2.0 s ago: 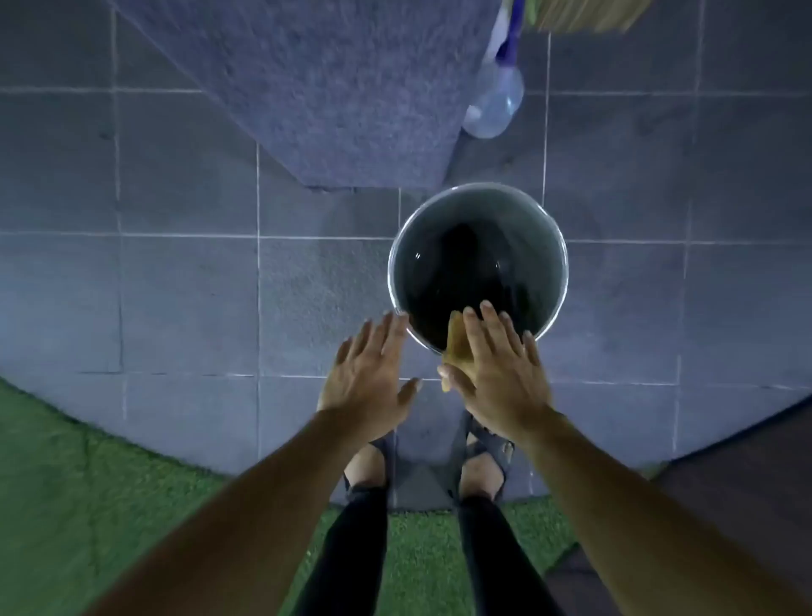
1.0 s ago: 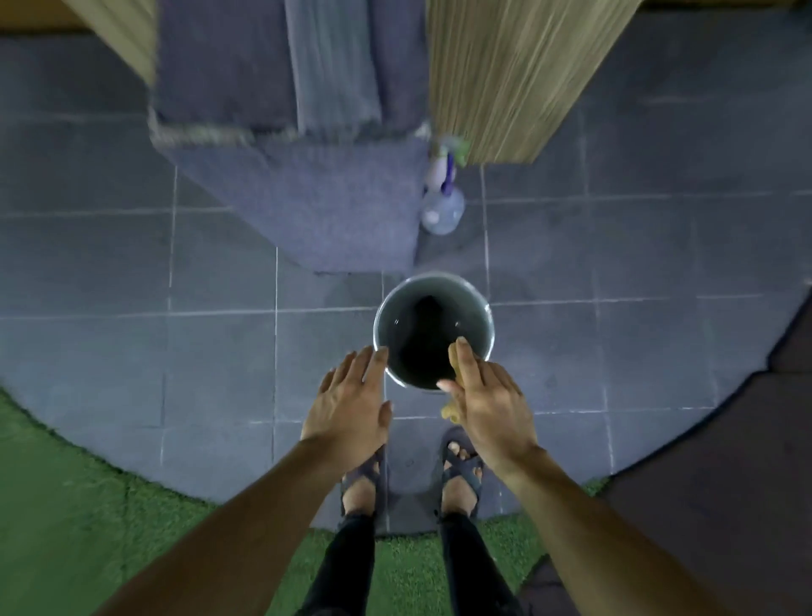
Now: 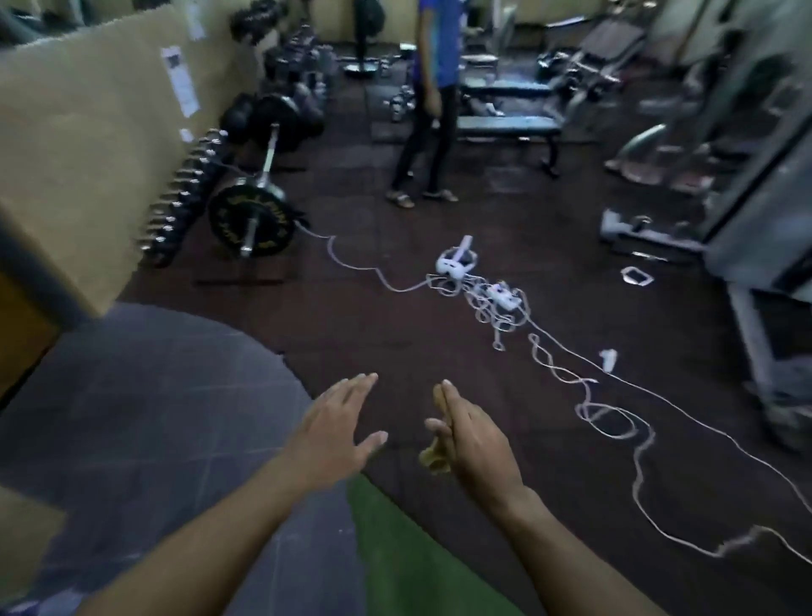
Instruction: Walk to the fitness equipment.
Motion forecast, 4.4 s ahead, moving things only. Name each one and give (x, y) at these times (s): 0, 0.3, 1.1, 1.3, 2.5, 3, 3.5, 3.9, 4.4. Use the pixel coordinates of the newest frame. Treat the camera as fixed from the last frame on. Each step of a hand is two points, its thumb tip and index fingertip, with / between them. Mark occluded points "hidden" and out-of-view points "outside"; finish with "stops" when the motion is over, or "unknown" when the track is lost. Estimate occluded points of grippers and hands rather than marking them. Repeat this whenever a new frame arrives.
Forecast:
yellow-brown sponge cloth: (440, 434) (761, 511) outside outside outside outside outside outside outside
left hand: (387, 432)/(373, 370) (709, 491)/(697, 417) outside outside outside outside outside outside outside
right hand: (431, 418)/(442, 379) (757, 488)/(774, 450) outside outside outside outside outside outside outside

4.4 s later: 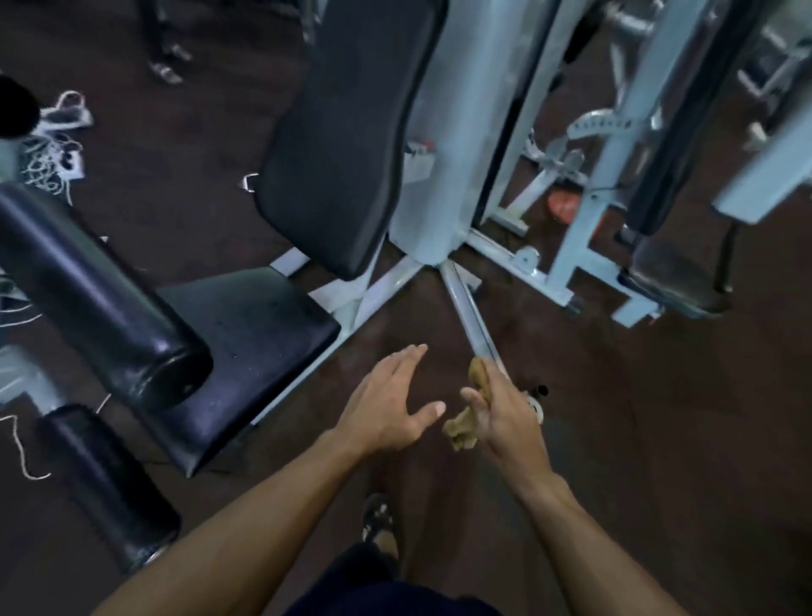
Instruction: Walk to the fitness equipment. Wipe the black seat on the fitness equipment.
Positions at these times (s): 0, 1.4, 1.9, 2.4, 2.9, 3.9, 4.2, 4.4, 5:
yellow-brown sponge cloth: (471, 408) (277, 310) (273, 296) (288, 303) (256, 302) (219, 279) (270, 298) (251, 278) (253, 293)
left hand: (443, 401)/(422, 337) (254, 326)/(233, 317) (236, 311)/(213, 300) (236, 311)/(213, 301) (235, 312)/(212, 301) (239, 310)/(214, 297) (240, 318)/(212, 303) (233, 332)/(201, 318) (230, 333)/(198, 319)
right hand: (464, 386)/(479, 355) (272, 315)/(274, 304) (271, 299)/(272, 286) (291, 311)/(283, 298) (264, 311)/(251, 298) (224, 282)/(209, 274) (282, 301)/(263, 293) (257, 281)/(243, 272) (257, 297)/(245, 284)

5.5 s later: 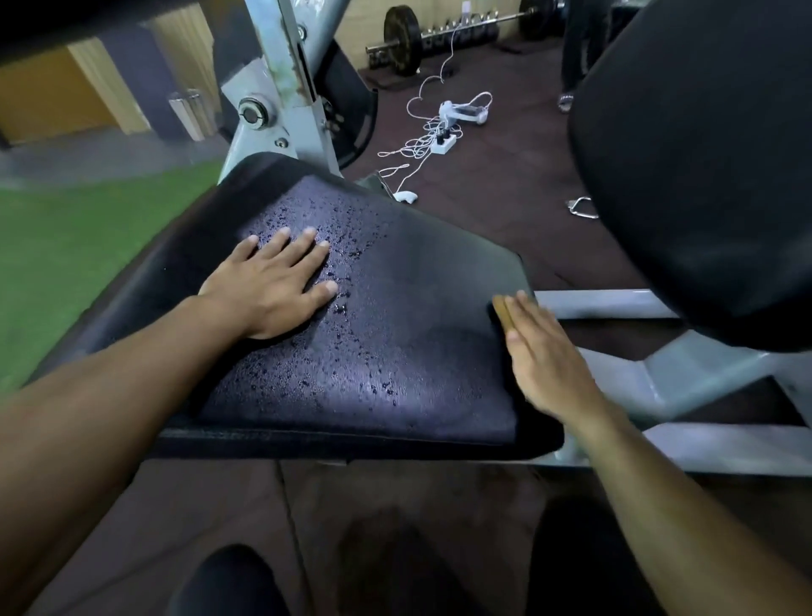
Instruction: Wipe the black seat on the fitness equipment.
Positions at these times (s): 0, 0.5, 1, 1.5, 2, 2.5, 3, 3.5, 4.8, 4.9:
yellow-brown sponge cloth: (509, 315) (458, 367) (378, 366) (343, 296) (396, 399) (380, 265) (388, 218) (410, 252) (339, 305) (373, 310)
left hand: (335, 281)/(327, 236) (333, 282)/(326, 236) (331, 282)/(327, 237) (313, 269)/(317, 232) (421, 322)/(377, 256) (414, 258)/(403, 220) (407, 195)/(402, 188) (438, 256)/(440, 223) (365, 324)/(366, 277) (401, 328)/(401, 279)
right hand: (515, 332)/(507, 304) (467, 396)/(454, 351) (383, 406)/(368, 353) (326, 319)/(331, 273) (430, 291)/(435, 260) (439, 273)/(444, 243) (447, 268)/(449, 237) (441, 269)/(448, 240) (436, 277)/(437, 249) (417, 284)/(414, 252)

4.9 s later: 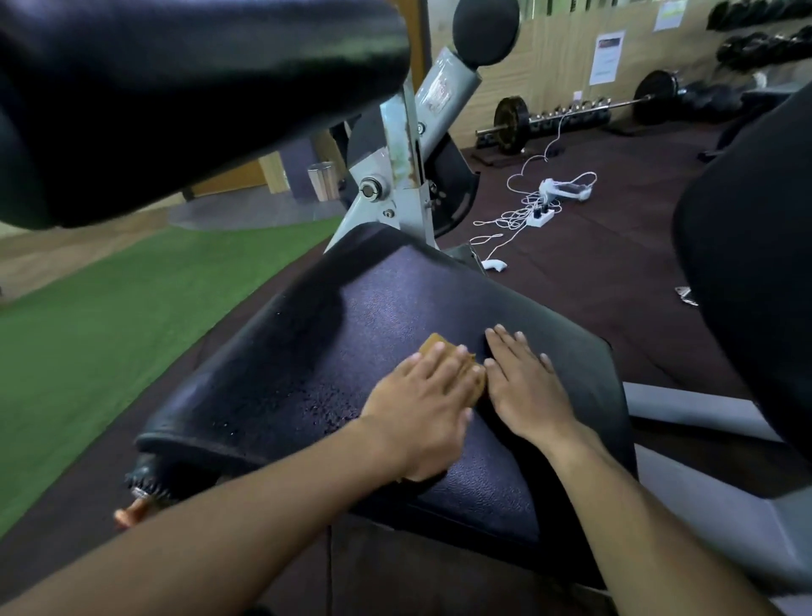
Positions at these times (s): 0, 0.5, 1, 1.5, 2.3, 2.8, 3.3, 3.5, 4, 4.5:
yellow-brown sponge cloth: (444, 378) (327, 363) (392, 375) (433, 417) (265, 344) (322, 294) (378, 314) (341, 274) (400, 253) (397, 265)
left hand: (469, 402)/(476, 352) (343, 378)/(346, 332) (403, 383)/(407, 345) (457, 448)/(448, 398) (277, 334)/(282, 301) (336, 282)/(330, 265) (388, 309)/(397, 279) (356, 263)/(352, 240) (409, 245)/(409, 228) (406, 266)/(414, 245)
right hand: (492, 358)/(494, 326) (493, 366)/(500, 334) (497, 366)/(498, 335) (499, 367)/(501, 335) (422, 344)/(421, 310) (425, 340)/(426, 305) (427, 338)/(425, 301) (428, 336)/(424, 300) (431, 336)/(427, 295) (430, 334)/(430, 297)

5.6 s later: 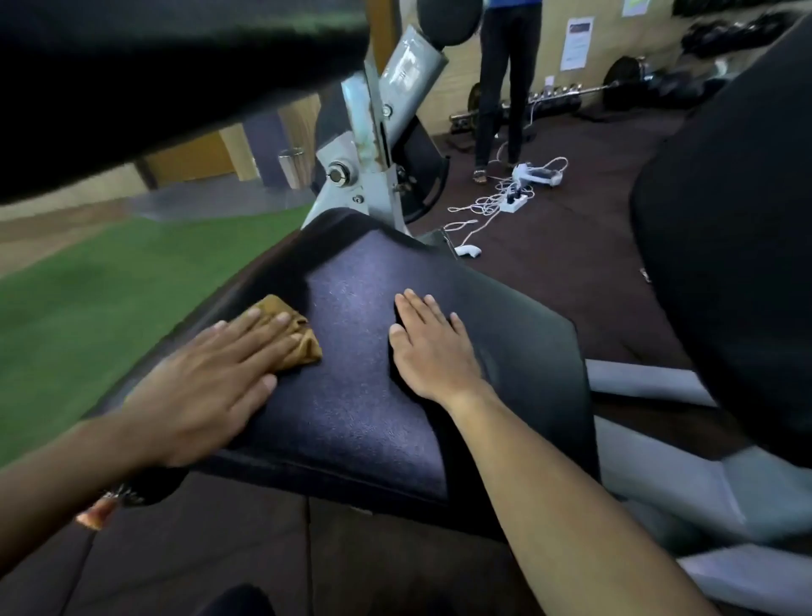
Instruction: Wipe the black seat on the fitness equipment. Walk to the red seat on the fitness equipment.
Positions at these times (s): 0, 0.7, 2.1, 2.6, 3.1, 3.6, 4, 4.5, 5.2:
yellow-brown sponge cloth: (274, 340) (451, 358) (476, 377) (479, 376) (464, 373) (680, 28) hidden hidden hidden
left hand: (274, 376)/(296, 333) (378, 323)/(378, 288) (372, 325)/(368, 286) (372, 325)/(369, 286) (382, 339)/(383, 310) outside/(387, 58) unknown
right hand: (400, 324)/(400, 293) (415, 353)/(427, 318) (442, 348)/(458, 313) (458, 347)/(464, 315) (459, 338)/(459, 309) outside/(560, 12) unknown

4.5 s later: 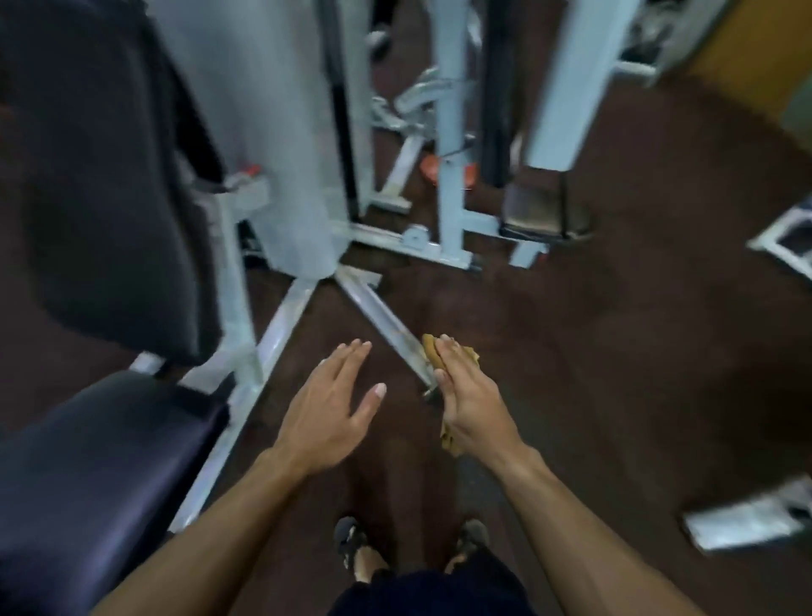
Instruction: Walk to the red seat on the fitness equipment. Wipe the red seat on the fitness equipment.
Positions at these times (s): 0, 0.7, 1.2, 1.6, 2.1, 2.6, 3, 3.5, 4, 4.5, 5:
yellow-brown sponge cloth: (449, 387) outside outside outside outside outside outside outside outside outside outside
left hand: (383, 386)/(368, 340) outside outside outside outside outside outside outside stops
right hand: (438, 369)/(438, 335) outside outside outside outside outside outside outside outside outside outside

